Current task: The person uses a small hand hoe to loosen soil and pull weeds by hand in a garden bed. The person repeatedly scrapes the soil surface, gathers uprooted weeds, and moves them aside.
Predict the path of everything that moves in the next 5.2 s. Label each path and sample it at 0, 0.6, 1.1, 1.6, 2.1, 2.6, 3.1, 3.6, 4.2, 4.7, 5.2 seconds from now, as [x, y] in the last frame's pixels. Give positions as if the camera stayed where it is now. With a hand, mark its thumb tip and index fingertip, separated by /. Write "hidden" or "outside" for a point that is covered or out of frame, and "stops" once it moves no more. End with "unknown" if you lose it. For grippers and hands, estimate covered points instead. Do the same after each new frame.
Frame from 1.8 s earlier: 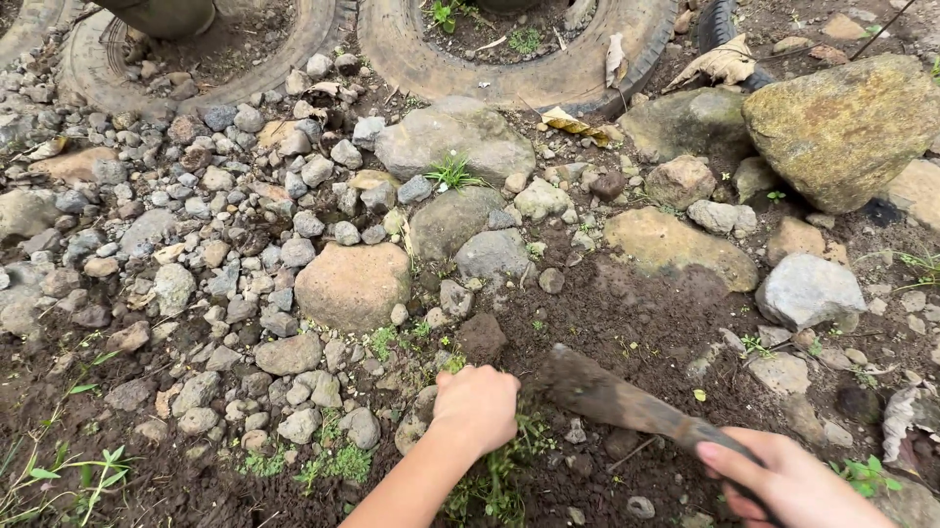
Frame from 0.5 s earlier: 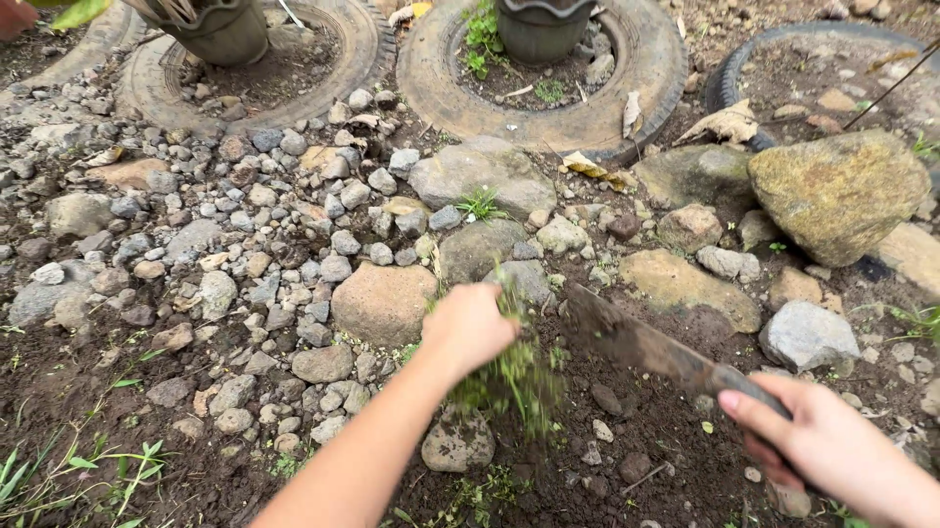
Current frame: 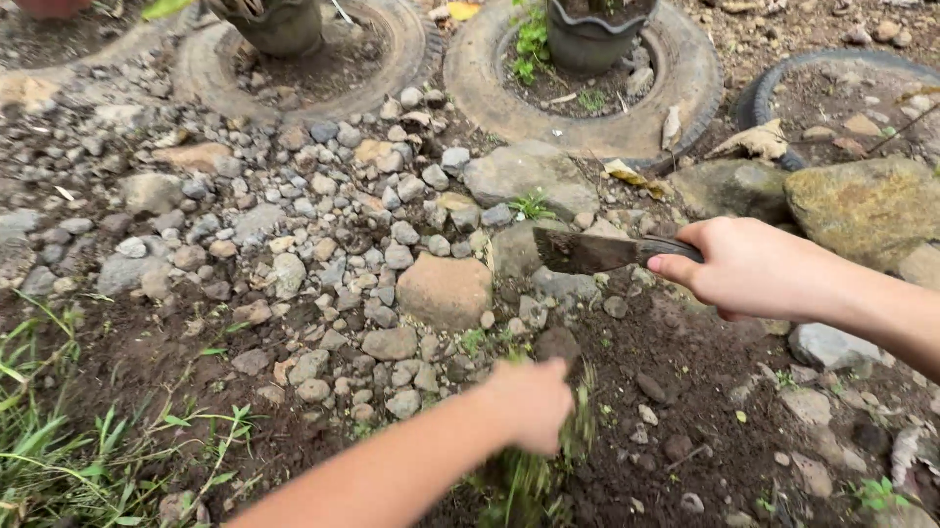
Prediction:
metal scraper with dark handle: [617, 251] [712, 410] [699, 436] [680, 523] [685, 464] [572, 396] [636, 370] [615, 438] [700, 423] [665, 369] [527, 291]
clump of leafy weeds with soil: [536, 455] [489, 503] [443, 421] [438, 421] [458, 499] [484, 478] [497, 471] [489, 483] [509, 478] [462, 404] [395, 393]
fist-sized beige stone: [512, 416] [512, 416] [512, 416] [512, 416] [512, 416] [466, 387] [498, 346] stops
left hand: [540, 440]/[538, 418] [503, 498]/[515, 469] [471, 397]/[509, 371] [483, 401]/[502, 381] [491, 479]/[504, 459] [500, 515]/[507, 494] [516, 438]/[522, 415] [508, 478]/[524, 456] [524, 464]/[539, 444] [486, 334]/[473, 314] [421, 325]/[406, 291]
right hand: [652, 268]/[684, 275] [744, 422]/[780, 439] [734, 437]/[771, 459] [733, 527]/outside [721, 473]/[744, 501] [615, 421]/[629, 441] [669, 402]/[688, 423] [663, 450]/[676, 470] [740, 432]/[762, 456] [704, 371]/[715, 402] [540, 282]/[560, 317]

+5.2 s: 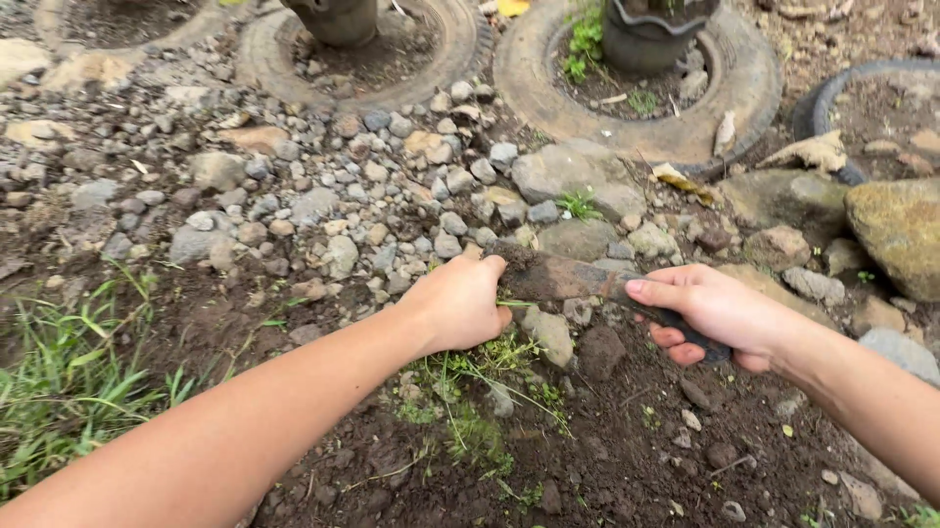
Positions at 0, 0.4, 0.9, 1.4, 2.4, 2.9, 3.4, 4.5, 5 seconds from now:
metal scraper with dark handle: [609, 287] [301, 243] outside [217, 244] [712, 215] [708, 192] [684, 206] [518, 174] [88, 296]
clump of leafy weeds with soil: [477, 374] [140, 300] outside hidden hidden hidden hidden hidden hidden
small green grass tuft: [577, 205] [577, 205] [577, 205] [577, 205] [577, 205] [592, 200] [604, 208] [367, 148] outside
left hand: [506, 313]/[489, 279] [136, 226]/[98, 192] outside [137, 358]/[146, 342] [600, 276]/[589, 270] [598, 208]/[573, 205] [590, 210]/[588, 211] [348, 167]/[341, 162] outside
right hand: [624, 280]/[642, 315] [299, 233]/[326, 265] outside [222, 237]/[273, 261] [738, 225]/[758, 244] [729, 194]/[744, 205] [702, 213]/[721, 220] [543, 177]/[570, 169] [107, 286]/[184, 241]

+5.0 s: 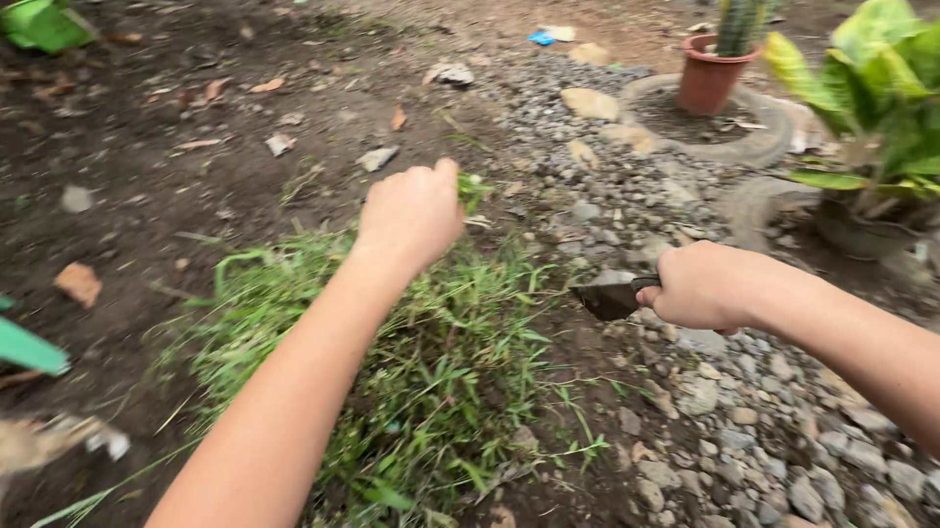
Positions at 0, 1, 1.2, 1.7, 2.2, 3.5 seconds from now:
metal scraper with dark handle: [620, 295] outside hidden hidden hidden outside
left hand: [451, 204]/[438, 189] outside outside unknown
right hand: [640, 301]/[693, 311] outside unknown

